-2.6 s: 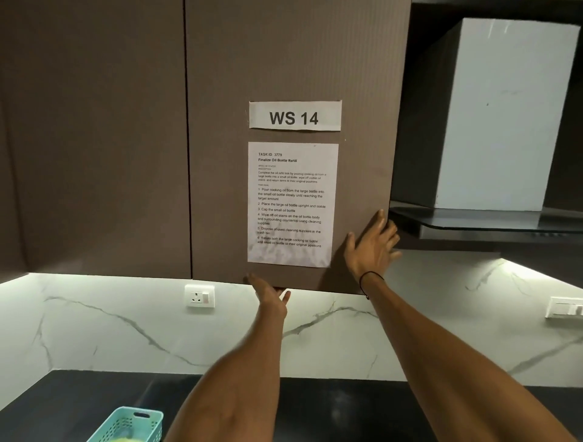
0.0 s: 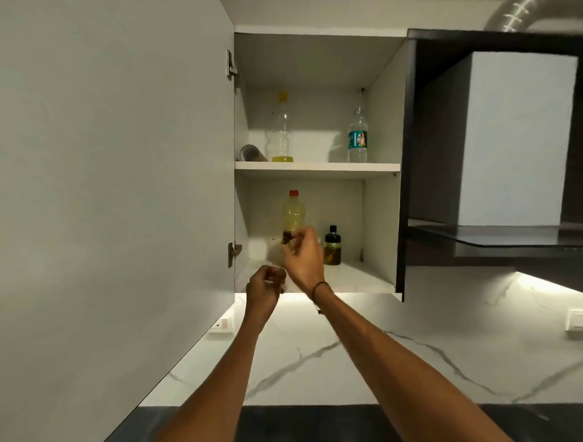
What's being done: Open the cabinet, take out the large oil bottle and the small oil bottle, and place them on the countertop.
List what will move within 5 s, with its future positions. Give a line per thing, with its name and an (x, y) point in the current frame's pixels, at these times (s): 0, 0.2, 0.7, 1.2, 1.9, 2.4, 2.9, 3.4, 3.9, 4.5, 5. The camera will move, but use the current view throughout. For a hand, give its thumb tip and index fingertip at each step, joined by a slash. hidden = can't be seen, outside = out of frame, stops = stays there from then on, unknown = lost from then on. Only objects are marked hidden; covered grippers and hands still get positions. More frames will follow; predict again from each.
large plastic oil bottle: (293, 226) (293, 226) (299, 231) (302, 237) (297, 312) (288, 439) outside outside stops
small red bottle cap: (293, 193) (293, 193) (296, 193) (300, 195) (294, 258) (288, 397) (282, 441) stops
left hand: (282, 273)/(284, 274) (288, 262)/(280, 253) (302, 261)/(280, 246) (310, 270)/(291, 252) (311, 363)/(284, 332) outside outside (282, 435)/(269, 393) (316, 281)/(314, 273) (320, 269)/(315, 266) (321, 269)/(315, 268)
right hand: (282, 247)/(291, 236) (297, 246)/(313, 234) (287, 240)/(302, 231) (287, 247)/(303, 231) (277, 332)/(304, 305) outside/(296, 426) outside (288, 417)/(303, 392) (329, 259)/(334, 256) (321, 250)/(340, 243) (321, 248)/(333, 242)

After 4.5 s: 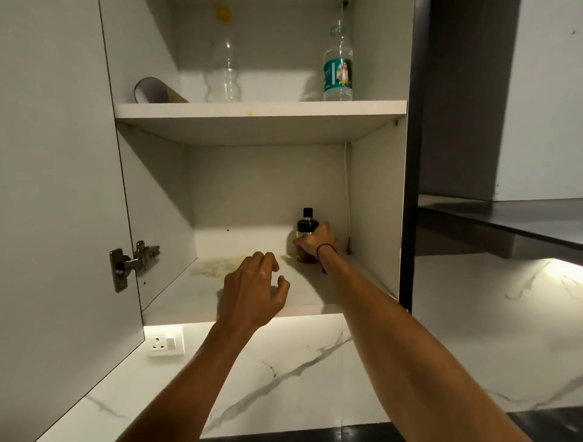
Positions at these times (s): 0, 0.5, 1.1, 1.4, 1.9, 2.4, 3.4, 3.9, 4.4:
brown cabinet door with paper signs: (62, 196) (62, 196) (62, 196) (62, 196) (62, 196) (62, 196) (62, 196) (62, 196) outside
small glass oil bottle: (307, 242) (301, 241) (311, 354) outside outside outside outside stops
black bottle lid with spout: (308, 221) (303, 217) (312, 317) outside outside outside outside stops
left hand: (281, 277)/(275, 272) (282, 279)/(274, 277) (259, 398)/(306, 399) outside outside outside outside outside unknown
right hand: (291, 243)/(317, 232) (287, 242)/(305, 231) (285, 365)/(312, 321) outside outside outside outside outside/(202, 425) unknown

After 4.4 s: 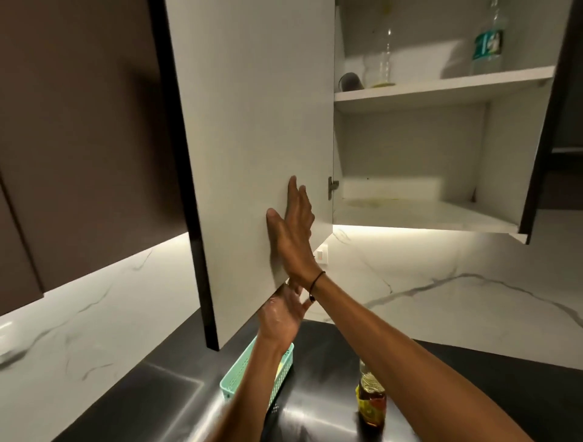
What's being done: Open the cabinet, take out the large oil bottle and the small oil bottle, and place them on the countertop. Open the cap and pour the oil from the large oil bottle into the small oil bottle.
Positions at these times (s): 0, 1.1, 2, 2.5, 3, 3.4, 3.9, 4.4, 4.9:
brown cabinet door with paper signs: (255, 146) (425, 105) (408, 136) (410, 212) stops
large plastic oil bottle: (371, 396) (371, 396) (371, 396) (374, 392) (371, 396) (372, 395) (372, 393) (375, 385) (372, 380)
small red bottle cap: (373, 347) (373, 347) (373, 347) (369, 350) (360, 359) (366, 369) (340, 364) (414, 351) (414, 351)
right hand: (271, 208)/(295, 179) (559, 194)/(577, 190) (532, 180)/(535, 201) (369, 341)/(370, 331) (370, 349)/(370, 341) (378, 347)/(365, 342) (369, 346)/(367, 339) (370, 350)/(374, 343) (415, 360)/(417, 354)

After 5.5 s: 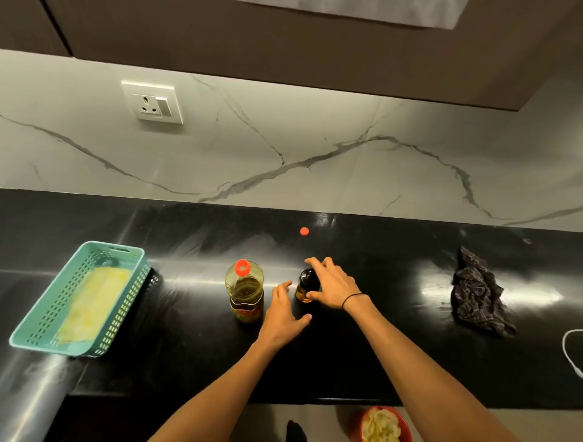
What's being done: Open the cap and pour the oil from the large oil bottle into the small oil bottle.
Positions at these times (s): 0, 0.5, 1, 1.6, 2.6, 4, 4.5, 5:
large plastic oil bottle: (245, 293) (245, 293) (245, 293) (245, 293) (245, 293) (248, 297) (277, 243) (314, 225)
small glass oil bottle: (306, 290) (303, 288) (306, 287) (307, 289) (313, 294) (205, 286) (210, 249) (224, 232)
black bottle lid with spout: (309, 277) (302, 281) (306, 277) (307, 282) (336, 271) (339, 276) stops
left hand: (312, 315)/(292, 282) (314, 289)/(308, 280) (316, 299)/(311, 282) (319, 304)/(313, 284) (328, 305)/(315, 286) (238, 292)/(216, 269) (239, 259)/(221, 236) (249, 244)/(236, 213)
right hand: (308, 296)/(308, 263) (303, 288)/(305, 275) (320, 283)/(301, 281) (325, 285)/(305, 290) (335, 280)/(334, 257) (226, 298)/(241, 282) (251, 259)/(275, 230) (275, 238)/(299, 206)

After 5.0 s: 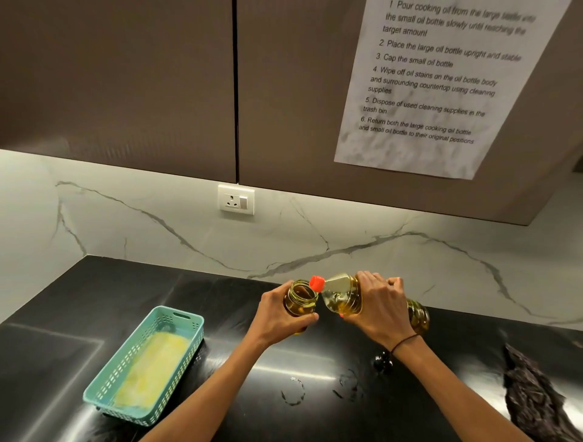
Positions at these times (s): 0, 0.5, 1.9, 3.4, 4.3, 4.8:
large plastic oil bottle: (372, 303) (379, 292) (390, 287) (397, 288) stops
right hand: (337, 312)/(358, 286) (343, 311)/(361, 278) (363, 306)/(372, 272) (367, 304)/(375, 273) stops

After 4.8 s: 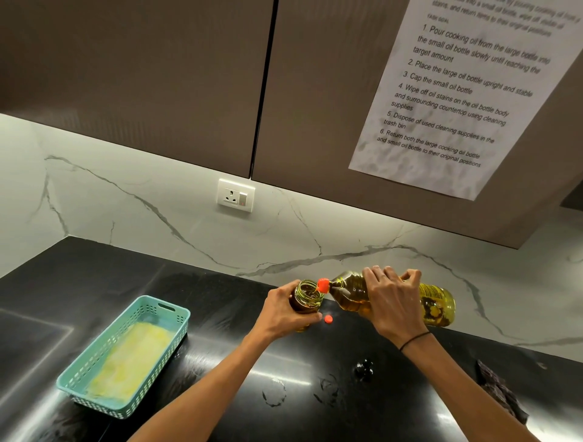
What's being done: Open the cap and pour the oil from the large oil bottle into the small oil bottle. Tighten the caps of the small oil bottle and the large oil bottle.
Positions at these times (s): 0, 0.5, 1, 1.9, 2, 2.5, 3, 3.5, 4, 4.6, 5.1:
large plastic oil bottle: (389, 297) (390, 296) (383, 303) (372, 320) (369, 323) (354, 328) (330, 335) (291, 359) stops
small glass oil bottle: (306, 301) (307, 299) (305, 297) (309, 296) (309, 297) (303, 295) (289, 294) (270, 299) (279, 299) (287, 306) (297, 305)
black bottle lid with spout: (363, 370) (363, 370) (363, 370) (363, 370) (363, 370) (363, 370) (363, 370) (363, 370) (363, 370) (359, 368) (347, 302)
left hand: (324, 314)/(314, 289) (325, 312)/(314, 287) (323, 311)/(313, 286) (326, 313)/(317, 285) (327, 314)/(318, 286) (322, 311)/(311, 283) (306, 312)/(297, 288) (289, 313)/(277, 287) (301, 313)/(287, 288) (305, 320)/(296, 299) (312, 318)/(305, 297)
right hand: (361, 310)/(373, 283) (363, 310)/(375, 280) (353, 323)/(372, 286) (343, 328)/(366, 301) (340, 329)/(363, 305) (331, 334)/(352, 314) (314, 330)/(333, 316) (275, 353)/(297, 338) (327, 375)/(344, 359) (357, 377)/(356, 355) (340, 314)/(338, 295)

